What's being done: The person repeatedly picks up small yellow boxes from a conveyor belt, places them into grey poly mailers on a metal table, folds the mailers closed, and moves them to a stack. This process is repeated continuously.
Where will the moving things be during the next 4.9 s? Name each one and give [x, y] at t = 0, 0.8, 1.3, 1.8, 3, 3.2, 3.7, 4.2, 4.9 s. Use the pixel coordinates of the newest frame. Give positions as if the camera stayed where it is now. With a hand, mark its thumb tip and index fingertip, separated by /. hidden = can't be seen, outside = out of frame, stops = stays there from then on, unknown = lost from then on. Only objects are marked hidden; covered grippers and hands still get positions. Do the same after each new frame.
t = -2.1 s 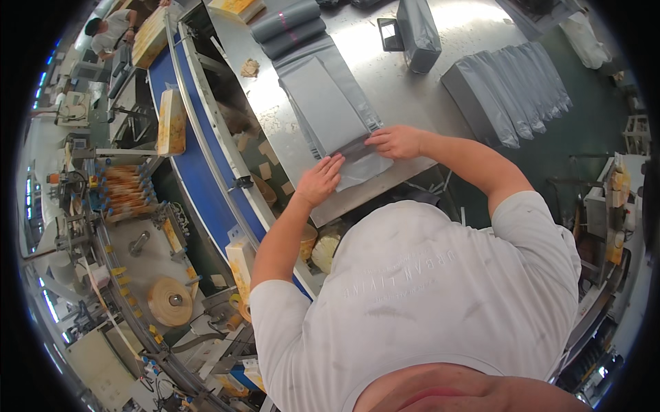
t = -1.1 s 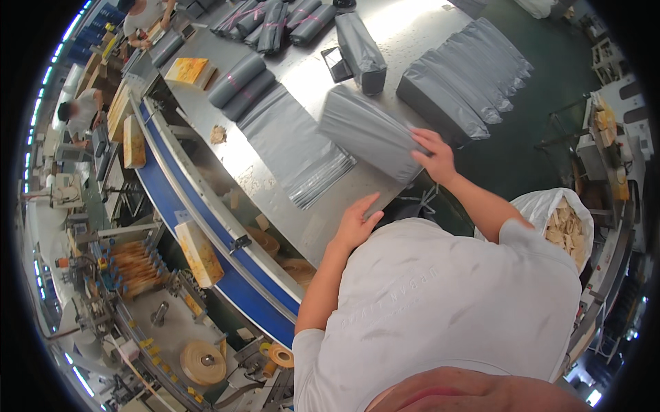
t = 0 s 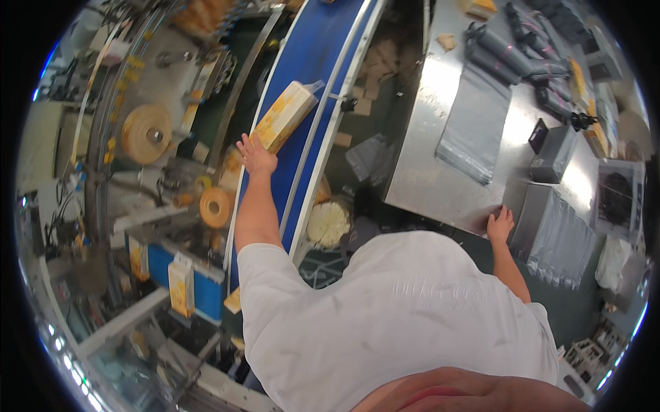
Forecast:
grey poly mailer: [473, 126] [473, 126] [473, 126] [493, 114] [474, 146] [475, 142] [476, 145] stops
yellow floral box: [284, 116] [485, 157] [488, 189] [504, 200] hidden hidden hidden hidden hidden
left hand: [270, 155]/[253, 134] [418, 156]/[417, 130] [457, 139]/[449, 108] [471, 154]/[462, 129] [424, 192]/[419, 191] [424, 191]/[423, 191] [429, 195]/[430, 195] [437, 200]/[435, 200] [448, 202]/[446, 201]
right hand: [491, 215]/[503, 204] [468, 192]/[485, 175] [474, 179]/[477, 167] [480, 183]/[486, 158] [454, 217]/[456, 214] [448, 198]/[450, 188] [449, 213]/[452, 211] [466, 225]/[468, 223] [462, 212]/[465, 208]

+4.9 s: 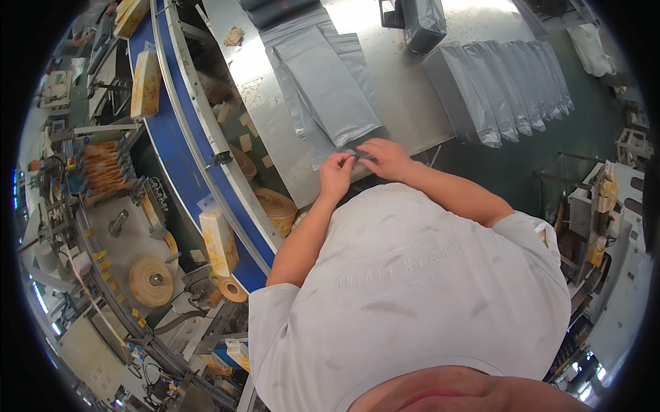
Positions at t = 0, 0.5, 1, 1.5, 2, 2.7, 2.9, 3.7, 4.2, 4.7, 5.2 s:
grey poly mailer: [328, 90] [340, 95] [337, 101] [326, 84] [325, 75] [446, 101] stops
yellow floral box: hidden hidden hidden hidden hidden hidden hidden [286, 331] [268, 301] [183, 248] [352, 152]
left hand: [351, 158]/[350, 157] [358, 164]/[359, 163] [330, 181]/[331, 168] [326, 155]/[322, 155] [328, 120]/[308, 112] [335, 119]/[315, 98] [334, 113]/[312, 92] [262, 261]/[249, 262] [281, 295]/[258, 291] [184, 250]/[163, 253] [321, 131]/[292, 113]
right hand: [366, 158]/[366, 152] [374, 151]/[374, 156] [457, 174]/[450, 165] [383, 127]/[381, 127] [355, 102]/[361, 89] [413, 153]/[413, 131] [410, 130]/[425, 102] [334, 86]/[322, 67] [349, 122]/[344, 99] [356, 139]/[350, 111] [356, 146]/[353, 119]

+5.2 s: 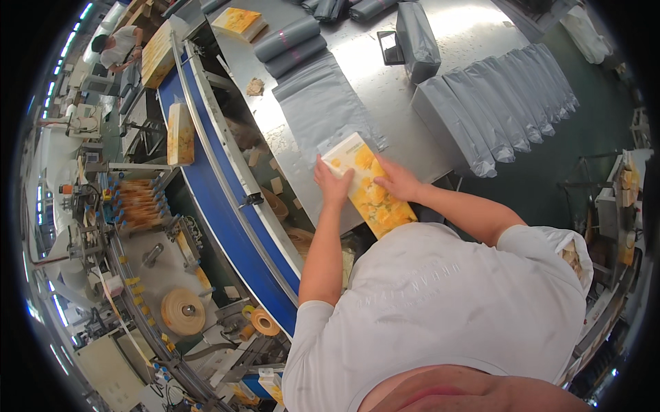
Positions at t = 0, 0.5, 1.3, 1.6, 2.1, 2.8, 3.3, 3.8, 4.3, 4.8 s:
grey poly mailer: [325, 111] [325, 111] [326, 112] [316, 119] [355, 165] [349, 132] [353, 140] [349, 129] [341, 121] [462, 79]
yellow floral box: [369, 187] [351, 207] [355, 199] [349, 194] [349, 194] hidden hidden hidden hidden hidden
left hand: [342, 170]/[314, 155] [327, 173]/[324, 161] [335, 157]/[315, 147] [321, 173]/[313, 166] [346, 217]/[342, 215] [351, 203]/[353, 199] [348, 208]/[351, 197] [346, 195]/[346, 192] [344, 158]/[334, 152] [404, 185]/[407, 160]
right hand: [373, 181]/[370, 157] [368, 158]/[353, 141] [371, 170]/[351, 152] [364, 152]/[362, 146] [396, 209]/[397, 209] [355, 202]/[354, 197] [472, 235]/[469, 231] [399, 179]/[396, 177] [370, 143]/[380, 132] [493, 124]/[494, 95]

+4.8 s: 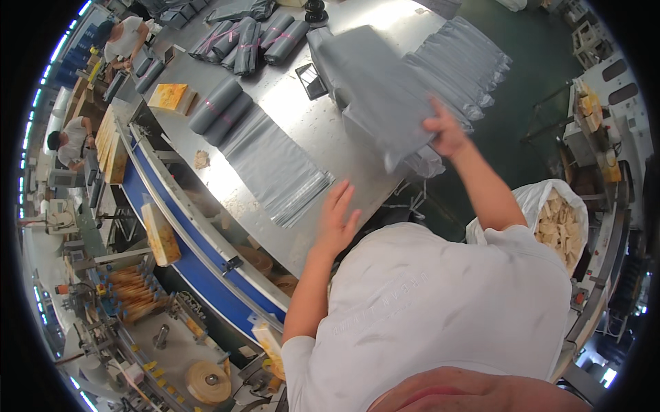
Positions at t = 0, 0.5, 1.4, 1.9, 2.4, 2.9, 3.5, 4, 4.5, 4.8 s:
grey poly mailer: [379, 91] [463, 46] [462, 54] stops
grey poly mailer: [273, 168] [273, 168] [273, 168] [273, 168] [273, 168] [258, 156] [271, 158] [288, 180] stops
yellow floral box: hidden hidden [307, 357] [227, 294] [311, 223] [323, 223] [324, 218] hidden hidden hidden
left hand: [356, 215]/[351, 191] [335, 244]/[332, 235] [308, 353]/[293, 357] [229, 303]/[200, 291] [274, 197]/[251, 196] [290, 183]/[272, 183] [283, 198]/[279, 198] [311, 242]/[309, 244] [316, 240]/[318, 241] [314, 248]/[310, 243]
right hand: [423, 122]/[418, 92] [487, 66]/[482, 46] [339, 219]/[321, 214] [314, 233]/[301, 216] [316, 188]/[303, 174] [322, 185]/[299, 175] [321, 180]/[325, 178] [358, 212]/[361, 209] [319, 240]/[316, 237] [434, 227]/[434, 224]

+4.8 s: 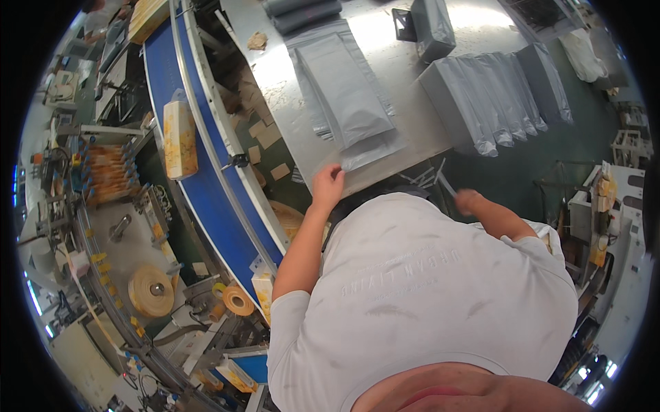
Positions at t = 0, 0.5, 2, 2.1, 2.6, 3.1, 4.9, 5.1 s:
grey poly mailer: [345, 95] [336, 84] [535, 76] [532, 83] [539, 84] stops
grey poly mailer: hidden hidden [339, 80] [339, 80] [339, 80] [339, 80] [326, 55] [336, 80]
yellow floral box: hidden hidden [254, 269] [254, 269] [211, 221] [195, 166] [362, 144] [366, 153]
left hand: [339, 173]/[338, 166] [337, 154]/[339, 152] [358, 172]/[355, 160] [351, 178]/[348, 168] [236, 240]/[213, 237] [208, 182]/[189, 177] [349, 118]/[336, 91] [346, 128]/[341, 110]
right hand: [454, 206]/[453, 204] [394, 135]/[384, 135] [539, 108]/[545, 89] [547, 110]/[552, 93] [414, 140]/[406, 137] [393, 165]/[389, 156] [356, 103]/[350, 86] [367, 114]/[367, 102]

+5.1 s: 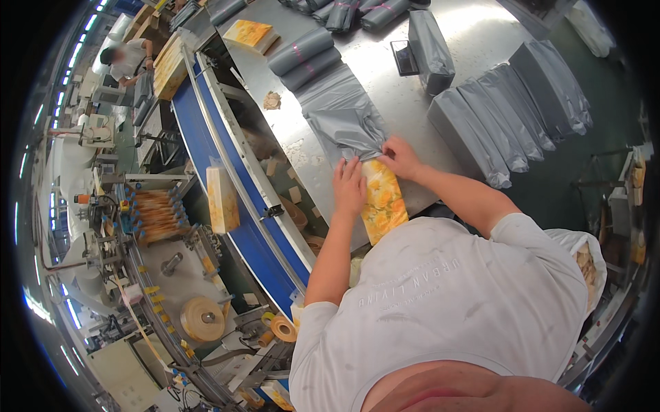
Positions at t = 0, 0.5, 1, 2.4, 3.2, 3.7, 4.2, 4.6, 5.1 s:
grey poly mailer: [348, 132] [345, 119] [360, 143] [354, 140] [358, 125] [542, 97] [535, 101] stops
yellow floral box: hidden hidden hidden hidden hidden hidden [330, 377] [330, 377] [298, 325]
left hand: [362, 178]/[355, 162] [353, 173]/[348, 174] [364, 204]/[361, 205] [363, 204]/[369, 198] [378, 170]/[355, 155] [392, 212]/[392, 202] [304, 267]/[295, 264] [329, 315]/[324, 318] [312, 317]/[289, 313]
right hand: [382, 160]/[380, 149] [395, 161]/[399, 160] [416, 198]/[419, 196] [419, 176]/[407, 175] [387, 144]/[385, 133] [558, 125]/[560, 104] [432, 179]/[422, 174] [403, 205]/[385, 192] [400, 202]/[388, 190]

